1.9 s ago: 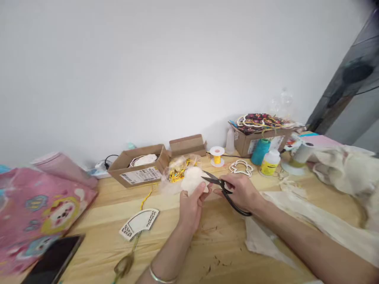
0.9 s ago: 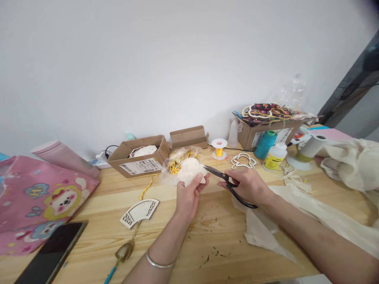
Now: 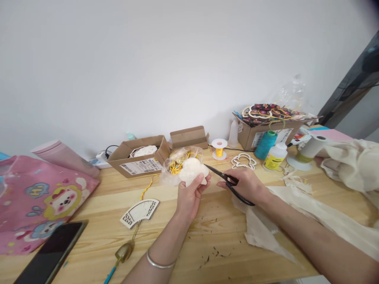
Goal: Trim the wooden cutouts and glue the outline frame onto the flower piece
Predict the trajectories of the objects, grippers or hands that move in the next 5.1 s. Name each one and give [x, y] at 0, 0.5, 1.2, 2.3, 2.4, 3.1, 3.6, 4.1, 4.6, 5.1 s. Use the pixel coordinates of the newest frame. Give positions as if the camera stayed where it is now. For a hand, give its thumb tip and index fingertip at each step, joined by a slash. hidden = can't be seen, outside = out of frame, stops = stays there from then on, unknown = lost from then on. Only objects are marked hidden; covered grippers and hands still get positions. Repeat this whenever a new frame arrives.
black-handled scissors: [229, 184] [233, 180] [225, 182] [238, 175] [242, 172] [254, 165] [237, 184] [234, 186] stops
right hand: [219, 182]/[229, 185] [223, 183]/[225, 176] [217, 182]/[222, 178] [228, 172]/[230, 177] [231, 165]/[230, 171] [272, 147]/[235, 157] [225, 186]/[233, 184] [224, 186]/[233, 188] [224, 185]/[233, 188] [223, 185]/[231, 186]

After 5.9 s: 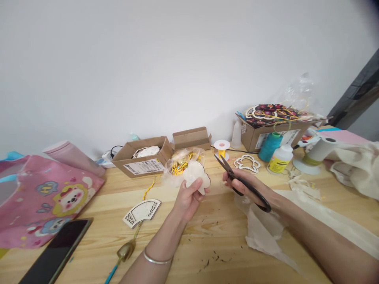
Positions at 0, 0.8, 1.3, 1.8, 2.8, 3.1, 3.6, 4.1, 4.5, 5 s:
black-handled scissors: [239, 180] [239, 181] [242, 176] [230, 188] [232, 187] [232, 191] [237, 179] [232, 187] stops
fabric-covered wooden flower piece: [197, 176] [198, 175] [201, 178] [208, 185] [209, 185] [207, 187] [204, 184] [209, 187] stops
left hand: [202, 177]/[200, 174] [202, 176]/[201, 171] [206, 178]/[202, 171] [215, 182]/[209, 175] [216, 185]/[210, 174] [215, 187]/[212, 179] [212, 184]/[210, 178] [214, 185]/[214, 178] stops
right hand: [231, 182]/[225, 183] [224, 179]/[228, 188] [234, 170]/[224, 171] [219, 186]/[220, 176] [223, 187]/[228, 179] [223, 191]/[229, 185] [227, 180]/[222, 176] [223, 189]/[223, 176] [221, 188]/[223, 177] [223, 188]/[226, 179]

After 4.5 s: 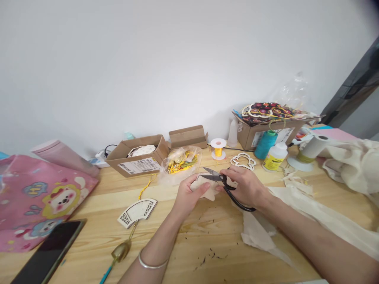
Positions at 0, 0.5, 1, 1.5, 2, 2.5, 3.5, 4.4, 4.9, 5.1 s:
black-handled scissors: [227, 185] [227, 185] [228, 185] [230, 186] [238, 173] [238, 180] [228, 188] stops
fabric-covered wooden flower piece: [205, 186] [205, 186] [205, 189] [205, 193] [204, 189] [198, 185] [202, 192] [202, 196] stops
left hand: [210, 183]/[211, 176] [211, 184]/[211, 177] [211, 187]/[212, 178] [211, 190]/[212, 184] [210, 188]/[209, 183] [205, 183]/[202, 178] [210, 190]/[209, 182] [211, 195]/[209, 190] [211, 198]/[208, 195] [211, 197]/[208, 195]
right hand: [217, 186]/[219, 176] [219, 186]/[222, 177] [221, 188]/[223, 178] [225, 185]/[229, 180] [227, 176]/[227, 174] [225, 179]/[223, 176] [221, 188]/[223, 182] [225, 188]/[225, 183] [226, 189]/[228, 186] [224, 193]/[229, 189]

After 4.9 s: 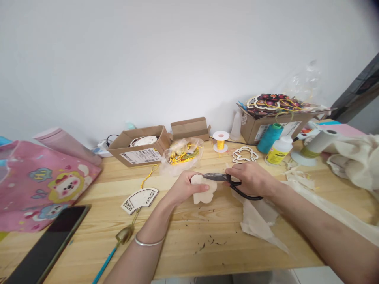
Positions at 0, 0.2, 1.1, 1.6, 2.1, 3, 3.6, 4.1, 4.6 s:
black-handled scissors: [232, 181] [230, 181] [234, 181] [235, 179] [235, 181] [239, 167] [230, 176] [243, 165] [237, 165]
fabric-covered wooden flower piece: [203, 188] [203, 187] [202, 186] [203, 187] [203, 188] [204, 188] [210, 182] [205, 182] [208, 174]
left hand: [212, 188]/[208, 186] [211, 187]/[209, 185] [210, 186]/[207, 183] [210, 186]/[209, 184] [211, 188]/[208, 186] [212, 188]/[210, 185] [213, 176]/[217, 174] [207, 175]/[207, 163] [205, 169]/[200, 162]
right hand: [227, 181]/[229, 178] [225, 184]/[229, 181] [232, 180]/[229, 176] [231, 179]/[229, 173] [233, 181]/[229, 177] [228, 169]/[231, 168] [218, 180]/[218, 173] [227, 170]/[229, 159] [227, 164]/[224, 161]

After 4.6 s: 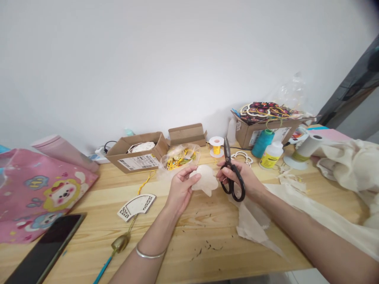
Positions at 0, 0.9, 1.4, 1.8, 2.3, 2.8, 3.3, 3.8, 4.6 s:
black-handled scissors: [231, 170] [234, 168] [225, 183] [222, 186] [227, 183] [229, 184] [230, 183] stops
fabric-covered wooden flower piece: [204, 179] [192, 173] [190, 173] [192, 171] [198, 176] [201, 178] [200, 180] [200, 182] [197, 180]
left hand: [201, 174]/[196, 167] [196, 174]/[192, 166] [193, 171]/[187, 164] [193, 169]/[193, 165] [201, 174]/[198, 166] [205, 177]/[202, 170] [205, 179]/[200, 174] [206, 182]/[201, 173] [204, 183]/[199, 173]
right hand: [222, 169]/[219, 166] [223, 171]/[220, 161] [214, 183]/[210, 182] [209, 185]/[208, 185] [212, 183]/[212, 186] [215, 186]/[215, 187] [216, 186]/[218, 188] [221, 188]/[223, 187] [222, 189]/[223, 183]

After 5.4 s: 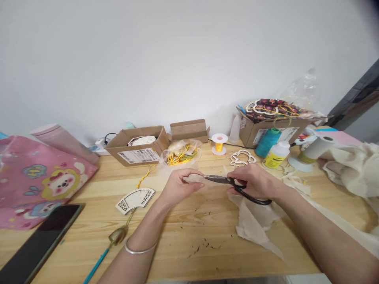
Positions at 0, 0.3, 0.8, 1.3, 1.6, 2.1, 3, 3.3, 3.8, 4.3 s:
left hand: [205, 186]/[205, 176] [205, 187]/[204, 178] [202, 189]/[203, 180] [201, 187]/[202, 179] [201, 186]/[203, 178] [201, 188]/[203, 181] stops
right hand: [229, 190]/[235, 188] [228, 192]/[239, 190] [228, 190]/[236, 191] [226, 193]/[231, 187] [229, 188]/[226, 180] [229, 189]/[233, 190] [230, 187]/[234, 188] [232, 185]/[229, 183] [231, 188]/[228, 184] [231, 188]/[232, 190]

